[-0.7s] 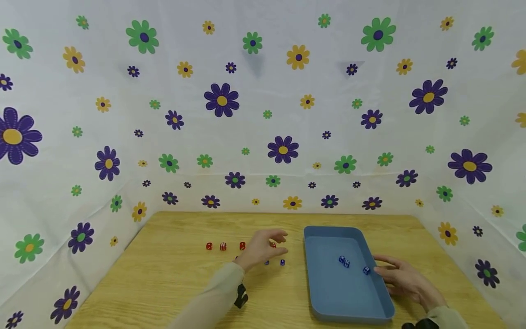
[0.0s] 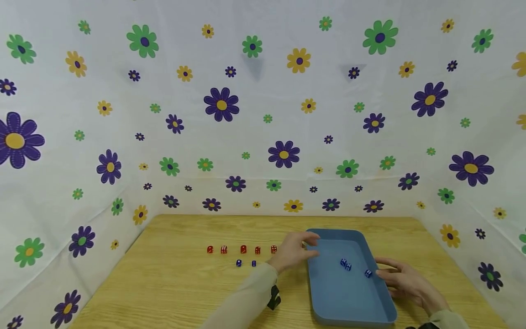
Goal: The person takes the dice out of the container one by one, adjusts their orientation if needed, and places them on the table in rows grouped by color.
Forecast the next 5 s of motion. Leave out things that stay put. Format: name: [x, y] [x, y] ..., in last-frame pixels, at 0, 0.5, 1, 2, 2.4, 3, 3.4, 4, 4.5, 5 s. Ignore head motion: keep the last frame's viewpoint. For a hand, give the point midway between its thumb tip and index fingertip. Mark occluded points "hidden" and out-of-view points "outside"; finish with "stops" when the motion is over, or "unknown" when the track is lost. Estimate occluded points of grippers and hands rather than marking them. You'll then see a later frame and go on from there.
blue die: [344, 262] [344, 262] [344, 262] [341, 264] [330, 260] [310, 257] [290, 253] [262, 249] [240, 248] [226, 259]
left hand: [308, 241] [326, 249] [333, 253] [331, 253] [321, 251] [302, 249] [284, 245] [257, 240] [236, 240] [223, 251]

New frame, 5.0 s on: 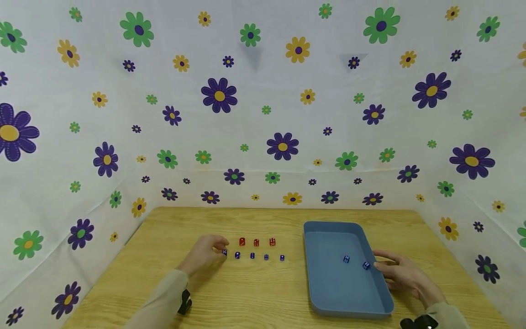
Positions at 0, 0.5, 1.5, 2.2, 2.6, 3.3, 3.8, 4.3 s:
left hand: [222, 244] [222, 248] [238, 237] [277, 234] [296, 232] [335, 235] [338, 243] [336, 249]

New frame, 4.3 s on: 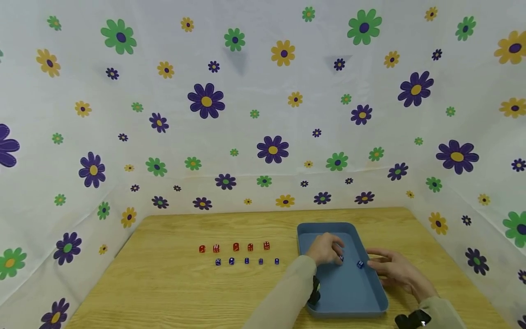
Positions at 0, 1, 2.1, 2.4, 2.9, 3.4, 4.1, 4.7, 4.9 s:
blue die: [341, 259] [341, 242] [292, 238] [282, 237] [263, 244] [248, 246] [227, 247] [209, 260] [207, 262]
left hand: [330, 250] [330, 234] [285, 229] [276, 229] [258, 233] [244, 237] [224, 238] [208, 251] [205, 253]

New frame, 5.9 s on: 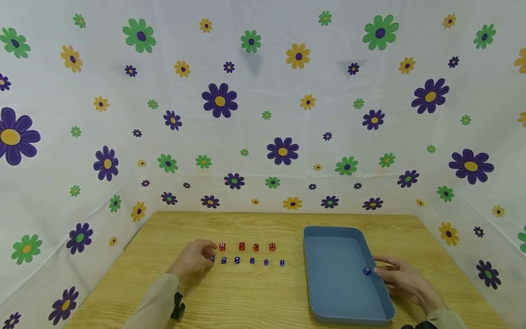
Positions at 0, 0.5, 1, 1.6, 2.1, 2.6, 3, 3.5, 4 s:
left hand: [210, 251] [220, 238] [239, 235] [263, 232] [288, 226] [311, 224] [326, 228] [342, 241] [346, 256]

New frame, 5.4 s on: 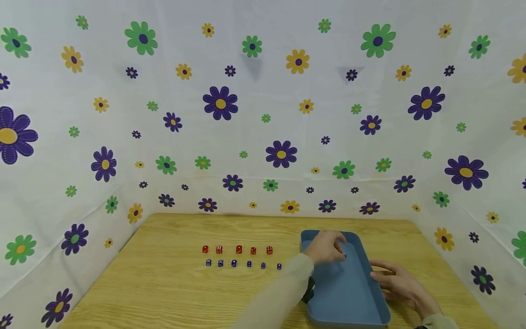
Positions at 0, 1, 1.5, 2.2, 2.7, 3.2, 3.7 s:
blue die: [344, 255] [311, 245] [290, 241] [255, 239] [236, 242] [218, 248] [200, 253]
left hand: [332, 245] [302, 237] [282, 232] [249, 230] [232, 234] [214, 241] [199, 248]

